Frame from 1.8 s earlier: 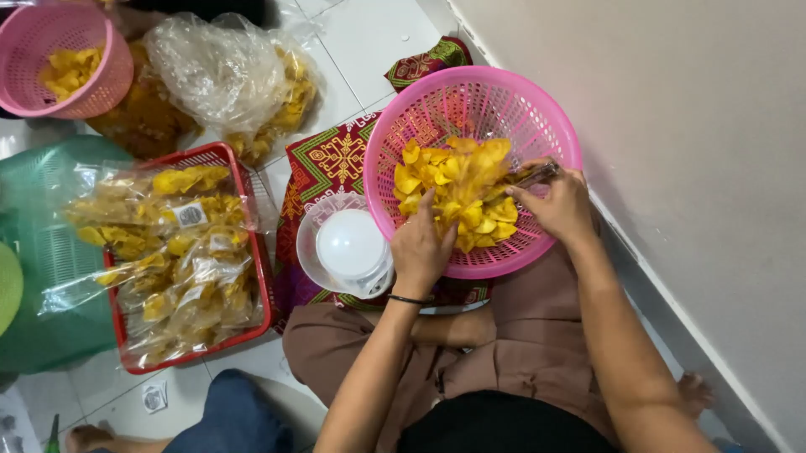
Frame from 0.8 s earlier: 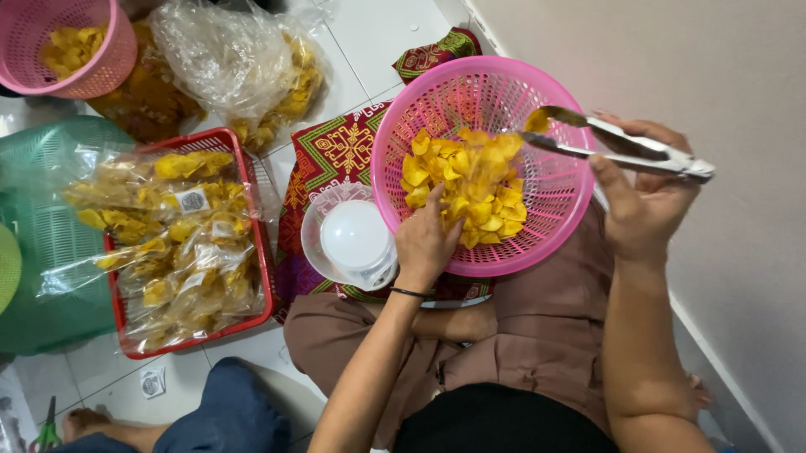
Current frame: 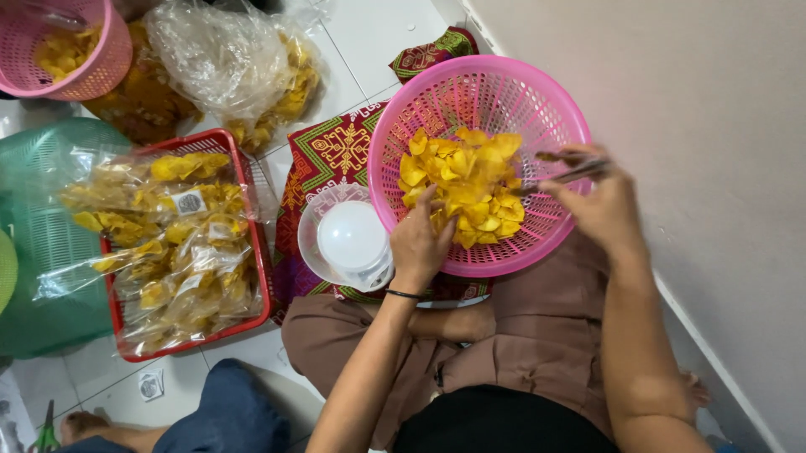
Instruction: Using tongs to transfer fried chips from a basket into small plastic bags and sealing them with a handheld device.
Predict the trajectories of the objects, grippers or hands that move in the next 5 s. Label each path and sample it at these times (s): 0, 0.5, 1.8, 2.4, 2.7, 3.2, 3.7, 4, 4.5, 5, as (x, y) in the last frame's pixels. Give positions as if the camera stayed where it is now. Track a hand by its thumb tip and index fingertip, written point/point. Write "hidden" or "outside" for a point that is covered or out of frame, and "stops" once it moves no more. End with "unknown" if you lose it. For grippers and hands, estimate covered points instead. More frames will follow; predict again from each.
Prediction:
metal tongs: (564, 171) (536, 180) (587, 144) (625, 143) (604, 154) (545, 188) (535, 191) (532, 172) (501, 171) (512, 171)
small clear plastic bag of chips: (474, 182) (473, 187) (465, 180) (449, 176) (392, 189) (345, 208) (351, 228) stops
left hand: (454, 218)/(433, 184) (451, 220)/(434, 188) (450, 217)/(430, 187) (447, 216)/(422, 181) (440, 209)/(419, 182) (366, 227)/(330, 197) (321, 299)/(312, 291) (394, 319)/(377, 292) (411, 323)/(383, 285) (405, 323)/(376, 285)
right hand: (533, 188)/(561, 153) (526, 201)/(527, 180) (563, 156)/(602, 129) (600, 151)/(644, 129) (585, 163)/(623, 140) (524, 196)/(540, 174) (520, 203)/(530, 187) (516, 193)/(525, 176) (495, 195)/(499, 176) (500, 204)/(516, 157)

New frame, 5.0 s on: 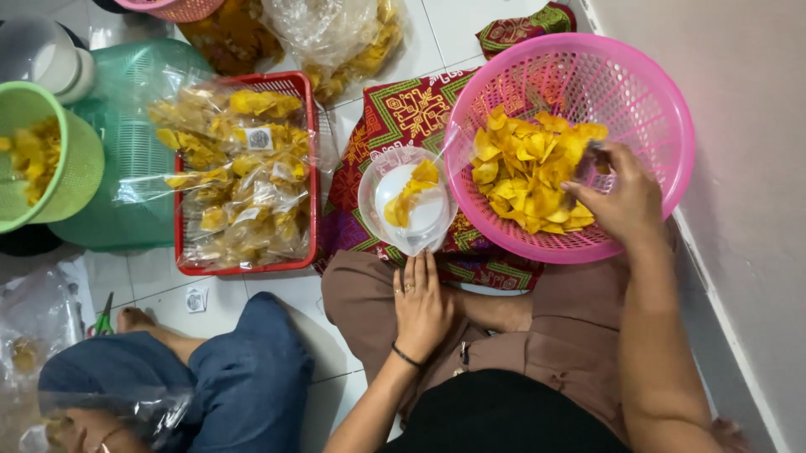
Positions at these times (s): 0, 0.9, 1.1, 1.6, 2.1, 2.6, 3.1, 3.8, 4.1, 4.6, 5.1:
metal tongs: (592, 159) (619, 179) (621, 181) (622, 176) (630, 187) (539, 261) (592, 296) (670, 183) (729, 195) outside (634, 292)
small clear plastic bag of chips: (414, 189) (406, 161) (334, 183) (184, 181) (236, 182) stops
small clear plastic bag: hidden hidden hidden hidden hidden hidden hidden hidden (682, 201) (746, 205) (591, 301)
left hand: (447, 294)/(427, 251) (405, 183)/(388, 159) (344, 193)/(289, 155) (191, 184)/(179, 193) (224, 205)/(187, 211) (392, 286)/(338, 236) (587, 325)/(566, 230) (503, 315)/(489, 256) (491, 309)/(481, 256) (507, 313)/(511, 268) (553, 345)/(552, 295)
right hand: (571, 191)/(600, 144) (594, 189)/(633, 171) (595, 190)/(634, 173) (596, 188)/(638, 165) (603, 196)/(647, 165) (519, 294)/(549, 235) (585, 336)/(569, 273) (653, 189)/(662, 195) (704, 201)/(710, 212) outside (587, 304)/(580, 297)

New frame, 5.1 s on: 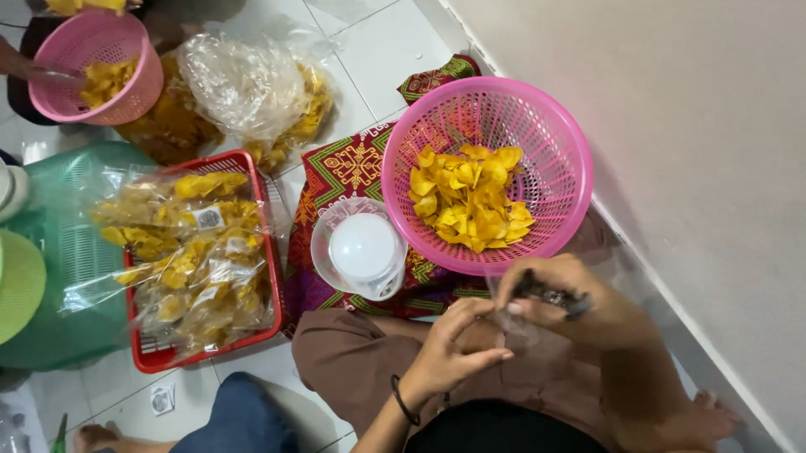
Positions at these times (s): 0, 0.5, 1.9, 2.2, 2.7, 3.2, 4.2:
metal tongs: (549, 293) (511, 283) (670, 180) (615, 225) (651, 230) (654, 233) (475, 295)
small clear plastic bag: (516, 308) (477, 325) (346, 296) (349, 289) (268, 330) (316, 322) (385, 297)
empty clear plastic bag: hidden (539, 349) hidden hidden (590, 227) (591, 275) hidden
left hand: (506, 358)/(497, 310) (454, 301)/(448, 298) (278, 289)/(294, 288) (295, 284)/(313, 284) (151, 344)/(139, 344) (181, 329)/(156, 324) (369, 273)/(355, 262)
right hand: (514, 311)/(506, 306) (504, 336)/(487, 283) (621, 193)/(651, 185) (571, 251)/(586, 218) (617, 238)/(623, 237) (622, 246)/(629, 244) (447, 323)/(445, 311)

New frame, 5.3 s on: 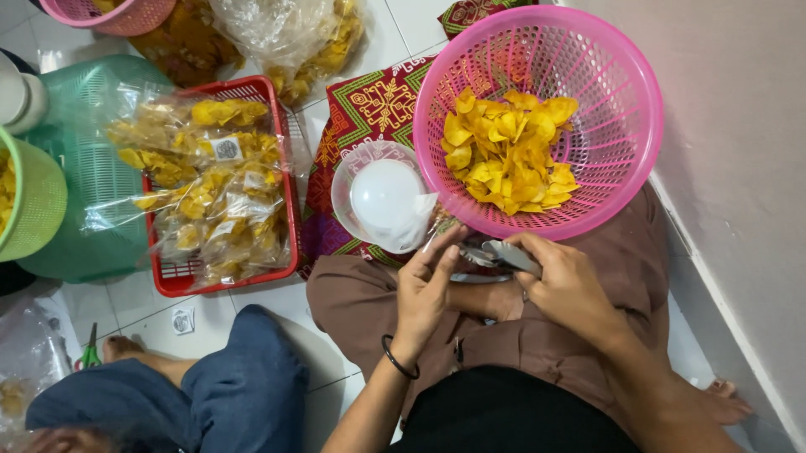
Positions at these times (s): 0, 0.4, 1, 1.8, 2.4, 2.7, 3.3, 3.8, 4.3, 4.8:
metal tongs: (501, 255) (500, 247) (529, 270) (479, 282) (475, 271) (454, 277) (471, 265) (490, 249) (491, 255) (590, 192)
small clear plastic bag: (431, 229) (443, 235) (444, 232) (422, 261) (395, 246) (377, 261) (401, 261) (411, 263) (425, 264) (378, 236)
left hand: (460, 250)/(460, 223) (471, 273)/(457, 225) (448, 256)/(458, 242) (438, 268)/(438, 234) (443, 259)/(445, 245) (405, 246)/(406, 240) (434, 264)/(431, 234) (449, 280)/(441, 241) (447, 260)/(441, 229) (373, 223)/(369, 200)
right hand: (517, 280)/(502, 248) (506, 262)/(500, 245) (542, 298)/(529, 281) (474, 310)/(460, 261) (469, 304)/(463, 266) (473, 304)/(467, 247) (487, 300)/(461, 255) (493, 294)/(499, 224) (526, 297)/(515, 226) (595, 227)/(611, 170)

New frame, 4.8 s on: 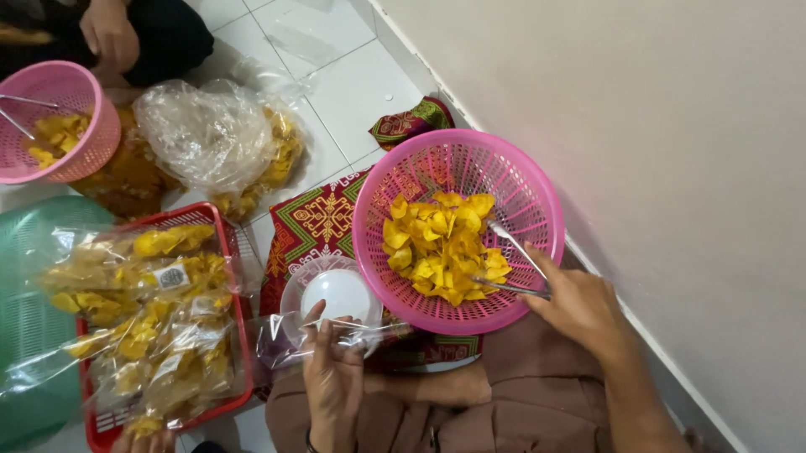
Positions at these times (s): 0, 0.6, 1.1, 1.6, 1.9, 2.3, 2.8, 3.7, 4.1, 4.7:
metal tongs: (519, 268) (514, 262) (492, 277) (499, 254) (525, 246) (541, 257) (492, 277) (507, 337) (525, 260) (519, 258)
small clear plastic bag: (330, 337) (334, 330) (383, 284) (376, 289) (372, 292) (386, 289) (415, 288) (450, 337) (387, 351) (398, 346)
left hand: (323, 325)/(319, 301) (328, 321)/(323, 295) (364, 263)/(370, 244) (352, 276)/(358, 255) (347, 276)/(353, 260) (357, 273)/(359, 255) (396, 284)/(403, 259) (444, 334)/(432, 319) (397, 368)/(385, 344) (405, 366)/(388, 344)
right hand: (529, 299)/(532, 246) (521, 277)/(525, 237) (483, 296)/(483, 248) (487, 269)/(487, 243) (518, 254)/(521, 235) (544, 266)/(546, 242) (490, 293)/(492, 264) (509, 374)/(491, 318) (517, 280)/(510, 245) (513, 271)/(513, 245)

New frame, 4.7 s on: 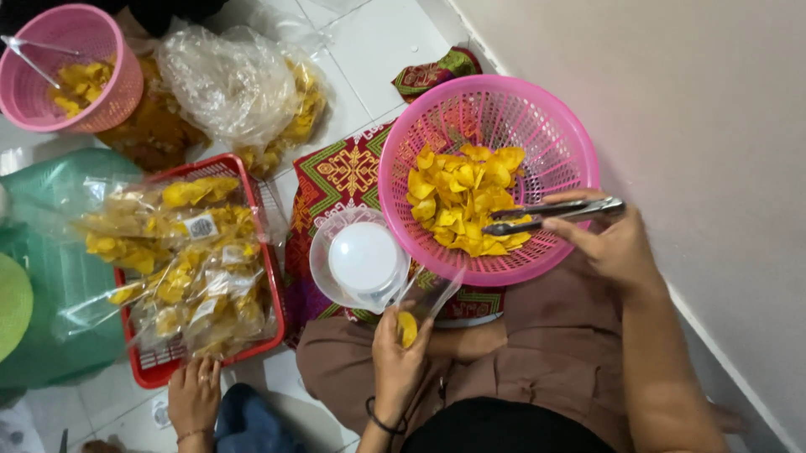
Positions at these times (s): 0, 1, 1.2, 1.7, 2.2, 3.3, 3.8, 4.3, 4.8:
metal tongs: (554, 216) (534, 228) (508, 240) (624, 230) (534, 308) (564, 306) (552, 344) (527, 232) (555, 221)
small clear plastic bag: (422, 306) (431, 312) (430, 311) (433, 312) (465, 326) (473, 313) (482, 344) (431, 315) (427, 319)
left hand: (430, 325)/(411, 304) (431, 336)/(411, 301) (430, 337)/(411, 304) (431, 335)/(405, 304) (457, 342)/(442, 302) (478, 350)/(439, 283) (488, 360)/(462, 300) (432, 341)/(427, 337) (432, 342)/(423, 331)
right hand: (547, 230)/(549, 202) (527, 242)/(528, 212) (503, 246)/(505, 234) (635, 235)/(630, 212) (539, 338)/(513, 308) (576, 340)/(551, 300) (565, 383)/(534, 344) (522, 250)/(516, 218) (545, 238)/(548, 210)

